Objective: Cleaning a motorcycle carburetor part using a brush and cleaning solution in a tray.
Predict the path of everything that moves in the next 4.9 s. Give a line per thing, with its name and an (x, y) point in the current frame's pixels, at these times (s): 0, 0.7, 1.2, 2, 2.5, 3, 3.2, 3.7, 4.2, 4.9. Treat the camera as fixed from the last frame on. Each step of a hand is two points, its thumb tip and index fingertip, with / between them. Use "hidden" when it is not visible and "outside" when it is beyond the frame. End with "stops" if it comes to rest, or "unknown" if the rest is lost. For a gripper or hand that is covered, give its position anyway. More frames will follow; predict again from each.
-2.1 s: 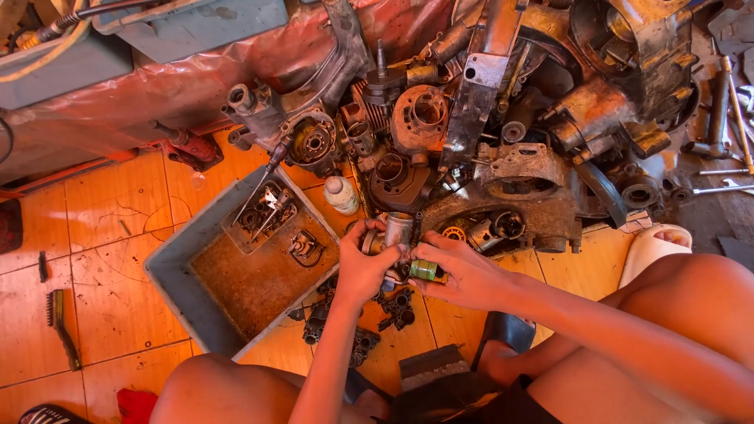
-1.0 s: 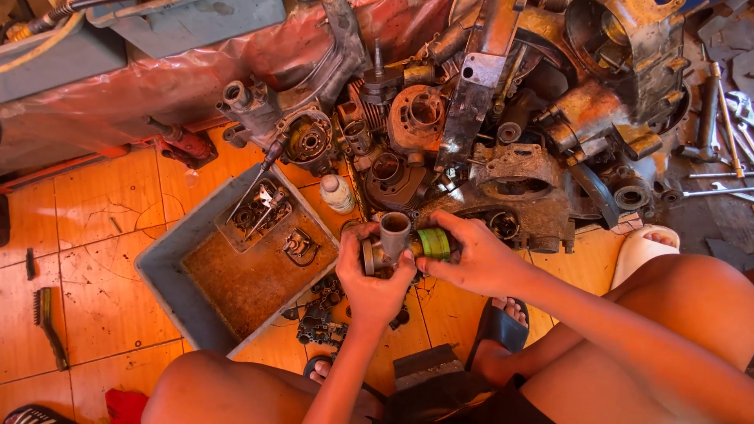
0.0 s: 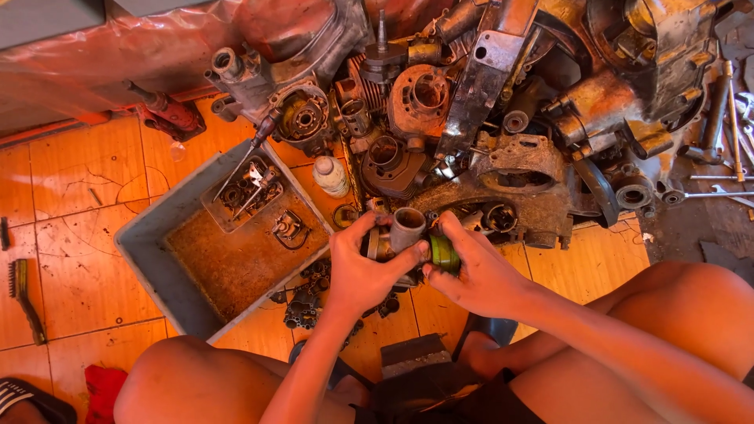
metal carburetor body: (403, 245) (382, 247) (345, 244) (306, 241) (205, 265) (204, 264) (188, 265) (224, 250) (245, 244) (285, 239)
green ring-shaped coupling: (443, 252) (440, 261) (431, 251) (358, 202) (273, 217) (237, 222) stops
paintbrush with dark handle: hidden hidden hidden hidden hidden hidden hidden (361, 217) (359, 214) (395, 191)
left hand: (425, 243)/(400, 227) (404, 252)/(392, 230) (330, 228)/(338, 214) (283, 223)/(302, 225) (158, 273)/(193, 271) (156, 277)/(188, 272) (138, 280)/(173, 274) (177, 253)/(206, 243) (199, 234)/(228, 223) (245, 215)/(273, 206)
right hand: (431, 273)/(429, 218) (432, 280)/(425, 252) (439, 257)/(407, 227) (365, 189)/(381, 181) (260, 211)/(294, 204) (280, 215)/(279, 216) (270, 235)/(283, 248) (348, 213)/(354, 211) (353, 214)/(356, 211) (424, 173)/(417, 182)

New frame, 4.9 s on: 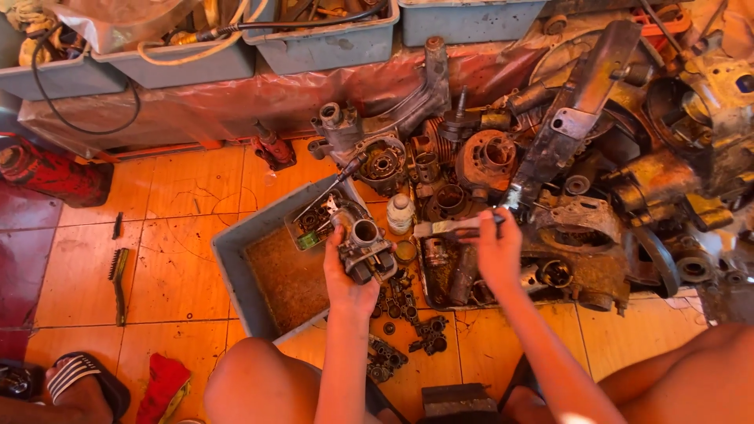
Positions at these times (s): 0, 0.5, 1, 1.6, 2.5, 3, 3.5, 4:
metal carburetor body: (366, 250) (444, 266) (459, 264) (455, 274) (453, 276) (454, 268) stops
paintbrush with dark handle: (459, 225) (518, 228) (548, 256) (559, 268) (566, 261) (539, 301) (538, 280) (531, 289)
left hand: (341, 224)/(360, 222) (432, 232)/(432, 244) (458, 225)/(455, 241) (457, 245)/(466, 259) (451, 257)/(454, 258) (445, 248)/(463, 255) (465, 247)/(464, 249) (459, 246)/(446, 239)
right hand: (487, 212)/(480, 219) (556, 207)/(543, 217) (578, 249)/(574, 259) (597, 261)/(595, 266) (604, 253)/(598, 257) (565, 330)/(571, 319) (532, 293)/(545, 282) (525, 302)/(516, 290)

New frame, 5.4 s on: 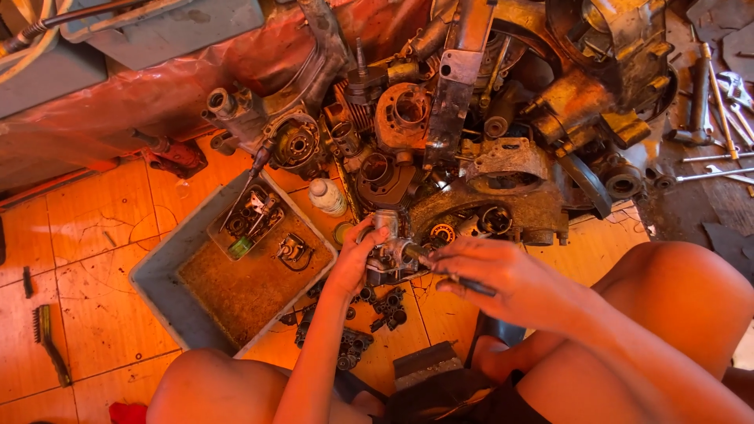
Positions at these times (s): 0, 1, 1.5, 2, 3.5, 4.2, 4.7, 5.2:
paintbrush with dark handle: (445, 270) (451, 260) (448, 278) (451, 253) (447, 227) (459, 207) (454, 201) (439, 216)
left hand: (393, 224)/(373, 215) (376, 235)/(378, 222) (374, 229)/(378, 217) (369, 226)/(387, 217) (376, 229)/(373, 216) (377, 237)/(376, 216) (363, 231)/(366, 211) (385, 246)/(387, 218)
right hand: (440, 289)/(432, 281) (448, 270)/(442, 271) (439, 285)/(442, 285) (460, 255)/(454, 259) (459, 225)/(454, 236) (478, 197)/(477, 205) (444, 198)/(438, 206) (449, 209)/(447, 215)

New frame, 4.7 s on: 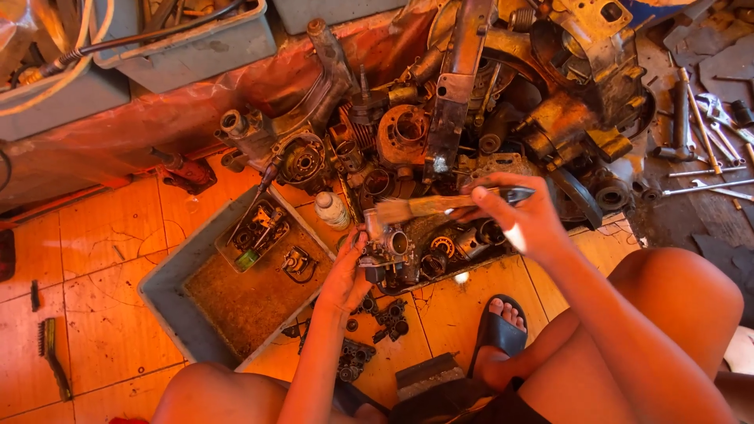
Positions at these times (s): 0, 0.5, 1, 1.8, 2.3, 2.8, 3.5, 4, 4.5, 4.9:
metal carburetor body: (388, 249) (393, 254) (389, 253) (392, 256) (393, 251) (370, 245) (358, 236) (353, 236) (358, 240) (358, 243)
paintbrush with dark handle: (450, 204) (437, 218) (451, 221) (445, 231) (445, 222) (418, 259) (406, 249) (417, 246) (407, 264) (400, 262)
left hand: (365, 238)/(368, 221) (386, 252)/(388, 226) (363, 236)/(375, 231) (376, 232)/(377, 221) (372, 231)/(383, 223) (345, 235)/(350, 230) (338, 240)/(314, 235) (334, 226)/(319, 225) (329, 234)/(341, 231) (333, 233)/(345, 233)
right hand: (440, 200)/(435, 209) (446, 211)/(444, 218) (464, 218)/(464, 225) (460, 228)/(460, 234) (458, 212)/(459, 220) (417, 266)/(416, 266) (407, 261)/(402, 261) (437, 246)/(432, 254) (408, 267)/(406, 271) (402, 270)/(401, 270)

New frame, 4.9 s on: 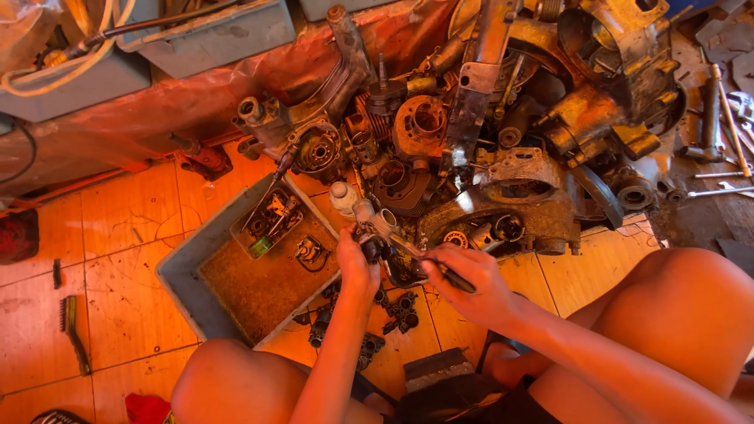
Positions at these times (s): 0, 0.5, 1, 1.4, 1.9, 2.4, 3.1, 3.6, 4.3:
paintbrush with dark handle: (421, 256) (432, 258) (448, 229) (447, 235) (430, 245) (419, 257) (443, 229) (447, 218) (455, 238)
left hand: (351, 224)/(363, 225) (350, 231)/(356, 229) (352, 219)/(330, 222) (366, 219)/(343, 219) (361, 210)/(339, 207) (347, 224)/(328, 229) (351, 222)/(365, 225) (363, 228)/(376, 231) (356, 224)/(367, 228)
right hand: (422, 264)/(422, 264) (434, 262)/(429, 262) (462, 229)/(454, 239) (452, 233)/(446, 241) (436, 259)/(432, 259) (421, 268)/(416, 259) (460, 222)/(453, 230) (457, 216)/(454, 222) (448, 254)/(445, 264)

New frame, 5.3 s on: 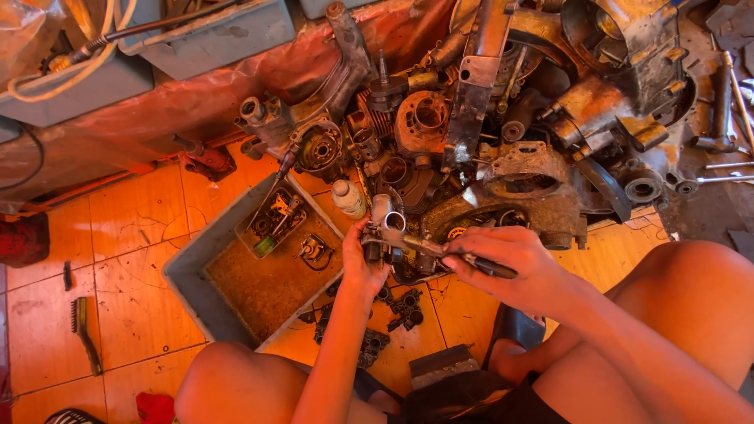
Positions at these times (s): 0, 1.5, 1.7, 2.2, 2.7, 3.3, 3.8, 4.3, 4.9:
paintbrush with dark handle: (441, 251) (457, 229) (462, 228) (459, 234) (447, 248) (459, 218) (469, 209) (473, 209) (441, 222)
left hand: (367, 223)/(374, 228) (377, 230)/(382, 239) (374, 229)/(387, 235) (371, 231)/(387, 235) (367, 235)/(385, 239) (368, 232)/(382, 234) (369, 225)/(385, 228) (378, 229)/(368, 211) (374, 238)/(372, 224)
right hand: (449, 261)/(441, 252) (466, 227)/(473, 225) (477, 237)/(478, 227) (478, 242)/(477, 240) (460, 254)/(459, 252) (472, 223)/(474, 225) (485, 215)/(488, 213) (487, 214)/(486, 212) (453, 223)/(456, 228)

